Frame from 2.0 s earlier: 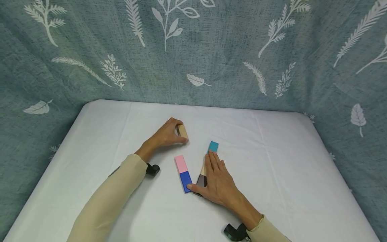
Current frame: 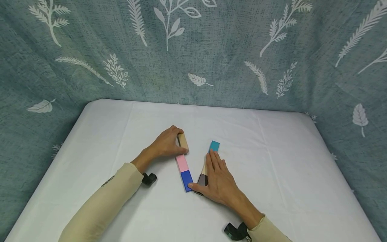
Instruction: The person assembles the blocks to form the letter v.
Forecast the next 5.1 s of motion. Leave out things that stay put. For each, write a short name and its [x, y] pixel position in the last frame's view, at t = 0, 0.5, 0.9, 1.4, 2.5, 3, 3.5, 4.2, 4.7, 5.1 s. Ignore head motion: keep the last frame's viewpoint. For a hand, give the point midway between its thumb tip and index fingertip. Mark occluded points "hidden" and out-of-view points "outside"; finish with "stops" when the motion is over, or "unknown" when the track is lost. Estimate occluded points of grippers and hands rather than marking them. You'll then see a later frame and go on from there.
pink block: [182, 163] [182, 163] [182, 163] [181, 160] [179, 158] [170, 145] [165, 141] [164, 140] [165, 137] [165, 137]
left hand: [190, 140] [190, 140] [186, 151] [185, 155] [185, 157] [177, 146] [172, 141] [172, 139] [180, 133] [184, 133]

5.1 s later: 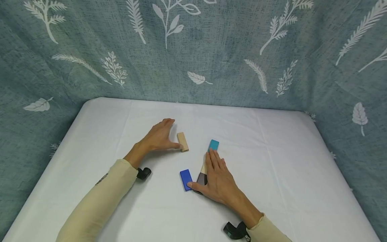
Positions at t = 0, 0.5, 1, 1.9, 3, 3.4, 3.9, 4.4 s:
tan wooden block: [183, 142] [183, 142] [183, 140] [182, 140] [182, 147] [181, 150] [181, 155] [181, 158]
left hand: [183, 132] [185, 136] [186, 140] [187, 139] [186, 146] [186, 149] [186, 154] [186, 157]

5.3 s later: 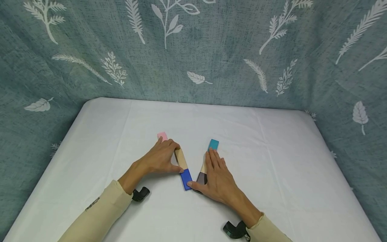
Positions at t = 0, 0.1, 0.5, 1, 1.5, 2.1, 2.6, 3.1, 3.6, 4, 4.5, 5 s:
left hand: [186, 158] [186, 158] [186, 158] [187, 152] [187, 148] [182, 139] [176, 137] [171, 136] stops

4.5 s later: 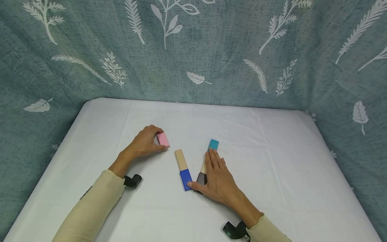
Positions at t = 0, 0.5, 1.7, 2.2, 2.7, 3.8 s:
pink block: [163, 140] [166, 137] [174, 141] stops
left hand: [170, 139] [172, 137] [181, 141] stops

